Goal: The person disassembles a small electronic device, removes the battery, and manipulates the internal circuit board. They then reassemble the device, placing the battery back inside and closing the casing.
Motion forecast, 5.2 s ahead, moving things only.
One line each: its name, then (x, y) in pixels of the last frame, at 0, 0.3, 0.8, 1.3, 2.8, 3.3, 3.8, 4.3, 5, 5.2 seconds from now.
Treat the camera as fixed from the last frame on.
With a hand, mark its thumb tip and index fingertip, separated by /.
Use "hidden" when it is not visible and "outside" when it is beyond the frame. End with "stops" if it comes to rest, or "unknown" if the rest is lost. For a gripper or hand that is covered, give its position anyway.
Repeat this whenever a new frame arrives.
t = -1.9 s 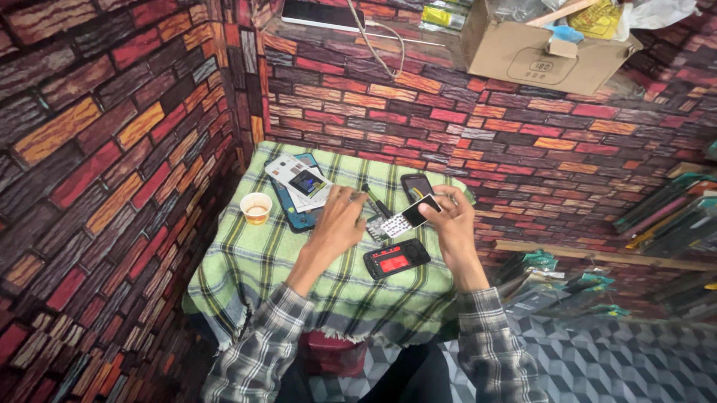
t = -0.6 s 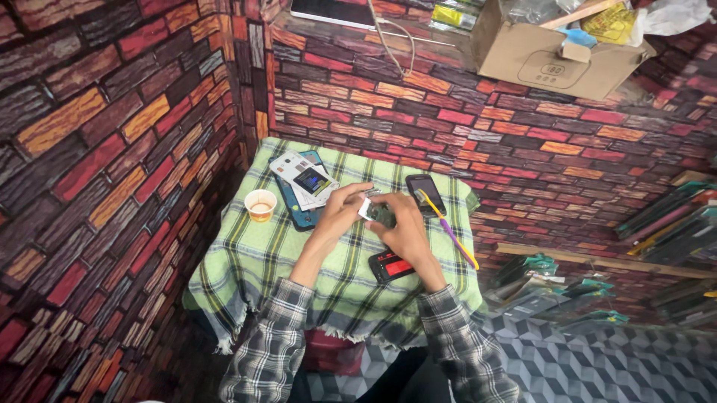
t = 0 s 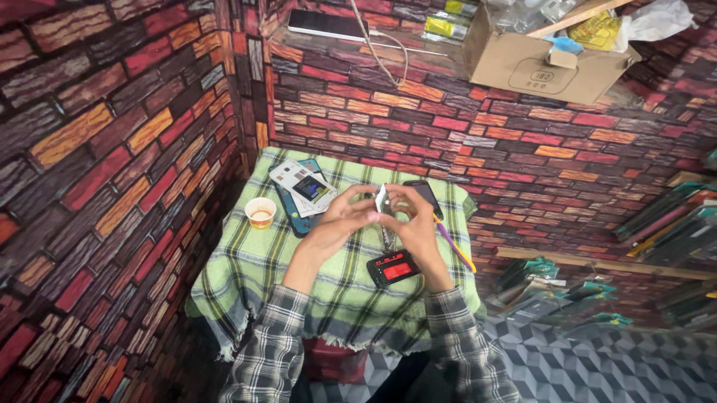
left hand: (373, 216)/(377, 191) (373, 214)/(377, 187) (372, 218)/(376, 195) (367, 209)/(376, 190) (383, 223)/(377, 188) (382, 223)/(378, 195) (381, 219)/(384, 203) (377, 213)/(374, 213) (377, 208)/(376, 211) (382, 209)/(380, 213)
right hand: (374, 217)/(385, 187) (372, 220)/(383, 188) (375, 222)/(385, 194) (370, 222)/(383, 194) (392, 227)/(393, 215) (391, 234)/(390, 218) (395, 225)/(391, 217) stops

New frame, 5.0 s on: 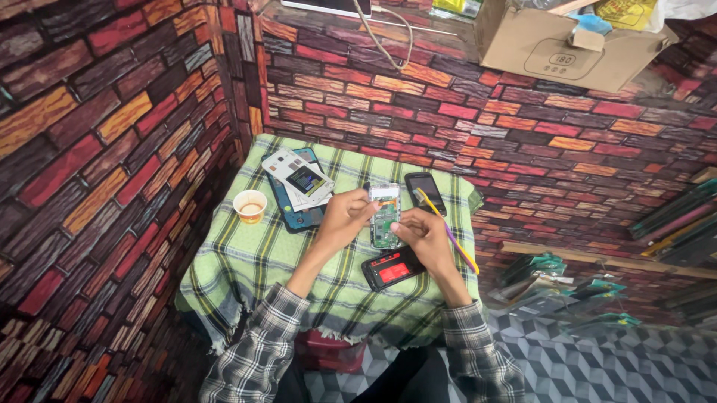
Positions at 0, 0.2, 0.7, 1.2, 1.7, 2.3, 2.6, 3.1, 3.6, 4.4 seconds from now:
green phone circuit board with screen: (385, 219) (388, 220) (394, 214) (401, 215) (401, 214) (394, 218) (395, 217) (398, 216) (395, 216) hidden
white-edged phone front casing with keypad: (385, 215) (388, 215) (396, 211) (403, 211) (404, 212) (399, 214) (399, 215) (401, 215) (395, 214) (394, 225)
left hand: (377, 206)/(376, 208) (382, 207)/(380, 211) (386, 227)/(376, 232) (388, 231)/(388, 215) (378, 213)/(387, 200) (382, 214)/(383, 199) (375, 208)/(377, 196) (384, 212)/(381, 196) (386, 220)/(383, 209) (381, 248)/(400, 201)
right hand: (392, 228)/(394, 223) (394, 228)/(394, 220) (399, 223)/(402, 216) (406, 219)/(416, 208) (407, 217)/(422, 200) (406, 220)/(409, 210) (408, 218)/(413, 209) (408, 219)/(412, 208) (402, 223)/(407, 212) (410, 225)/(411, 222)

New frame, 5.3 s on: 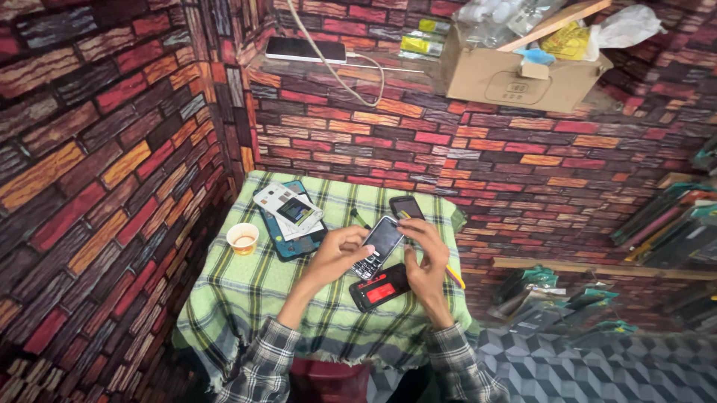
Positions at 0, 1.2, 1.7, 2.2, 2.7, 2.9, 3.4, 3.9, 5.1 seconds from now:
green phone circuit board with screen: hidden hidden hidden (344, 255) (368, 268) hidden hidden hidden hidden
white-edged phone front casing with keypad: (378, 247) (389, 278) (349, 262) (344, 251) (368, 268) (379, 260) (397, 267) stops
black and red phone back casing: (380, 288) hidden (381, 282) (379, 279) (386, 278) (388, 282) (401, 281) stops
left hand: (373, 250)/(374, 242) (379, 277)/(385, 250) (345, 254)/(363, 237) (347, 241)/(367, 235) (378, 266)/(388, 259) (379, 270)/(377, 253) (382, 275)/(397, 249) (382, 282)/(396, 253) (390, 285)/(397, 258)
right hand: (407, 248)/(400, 229) (412, 295)/(418, 272) (403, 286)/(405, 273) (402, 280)/(403, 270) (412, 267)/(409, 258) (405, 272)/(403, 264) (413, 278)/(416, 270) (412, 281)/(414, 276) (410, 289)/(413, 281)

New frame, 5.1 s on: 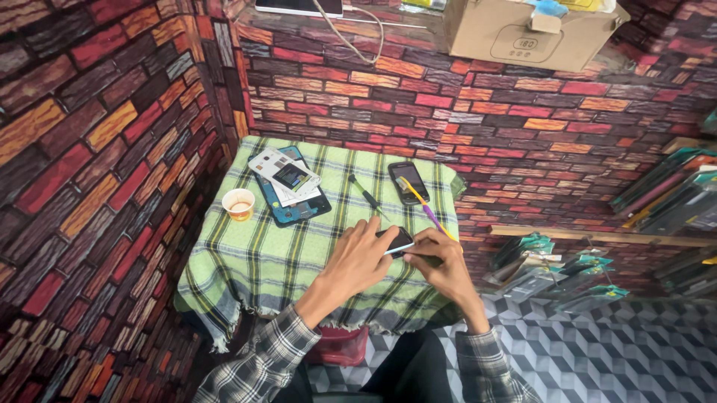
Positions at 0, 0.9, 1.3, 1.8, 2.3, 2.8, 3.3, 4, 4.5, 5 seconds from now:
right hand: (406, 259)/(409, 251) (416, 245)/(415, 240) (401, 255)/(406, 238) (394, 251)/(396, 240) (407, 247)/(410, 241) (409, 250)/(417, 246) (414, 250)/(420, 245) (414, 250)/(425, 250) (413, 254)/(412, 234) (408, 255)/(403, 231)

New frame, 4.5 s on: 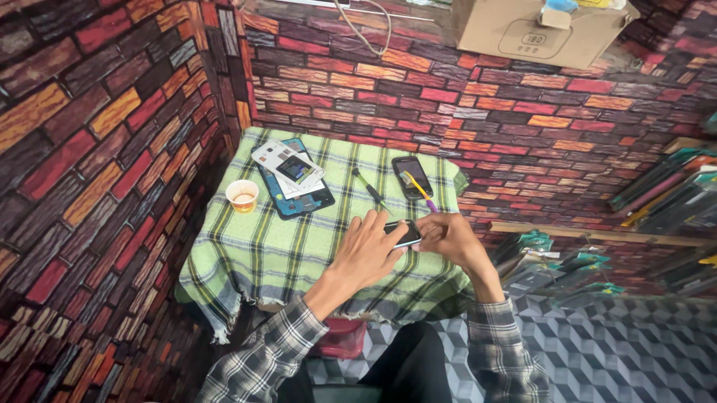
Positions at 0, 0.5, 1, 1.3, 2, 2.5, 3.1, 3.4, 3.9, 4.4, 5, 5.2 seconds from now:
white-edged phone front casing with keypad: (400, 234) (400, 236) (396, 235) (395, 238) (390, 240) (383, 239) (384, 234) stops
left hand: (402, 251)/(403, 226) (397, 249)/(399, 229) (394, 250)/(397, 223) (388, 259)/(391, 225) (373, 262)/(378, 233) (372, 251)/(373, 228) (363, 242)/(366, 226) (371, 235)/(372, 217) (375, 239)/(373, 226) (380, 242)/(376, 221) (382, 238)/(387, 221) (373, 248)/(385, 230)
right hand: (416, 249)/(414, 228) (411, 250)/(406, 225) (411, 249)/(406, 225) (412, 250)/(406, 228) (411, 251)/(405, 231) (393, 250)/(389, 230) (399, 241)/(395, 225) (400, 238)/(399, 220) (399, 239)/(396, 226) (395, 238)/(399, 225) (392, 233)/(390, 214) (397, 240)/(388, 223)

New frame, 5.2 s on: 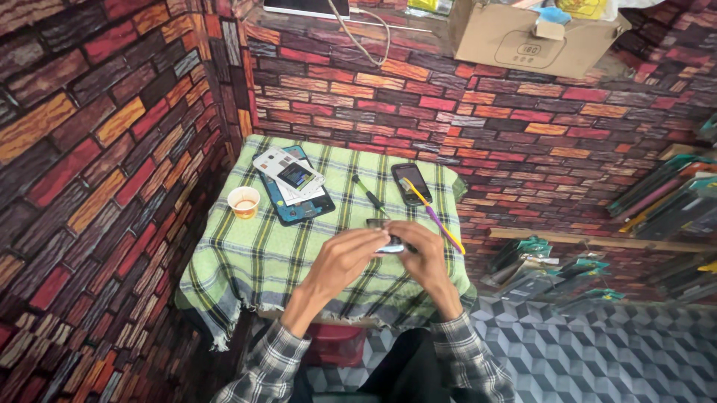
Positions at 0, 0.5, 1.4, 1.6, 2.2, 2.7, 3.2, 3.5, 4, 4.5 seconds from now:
white-edged phone front casing with keypad: (388, 237) (384, 246) (388, 232) (387, 234) (387, 233) (392, 233) (394, 235) (394, 229) (392, 218) (375, 201)
left hand: (374, 253)/(385, 235) (370, 267)/(383, 252) (385, 269)/(392, 245) (385, 248)/(386, 229) (392, 258)/(389, 228) (385, 252)/(388, 223) (385, 250)/(389, 223) (388, 230)/(391, 216) (386, 219)/(390, 209) (372, 197)/(370, 202)
right hand: (397, 245)/(389, 228) (394, 264)/(398, 252) (400, 263)/(403, 243) (400, 263)/(404, 242) (395, 264)/(403, 244) (410, 250)/(412, 234) (408, 256)/(410, 232) (408, 245)/(413, 222) (410, 226)/(415, 214) (396, 257)/(396, 243)

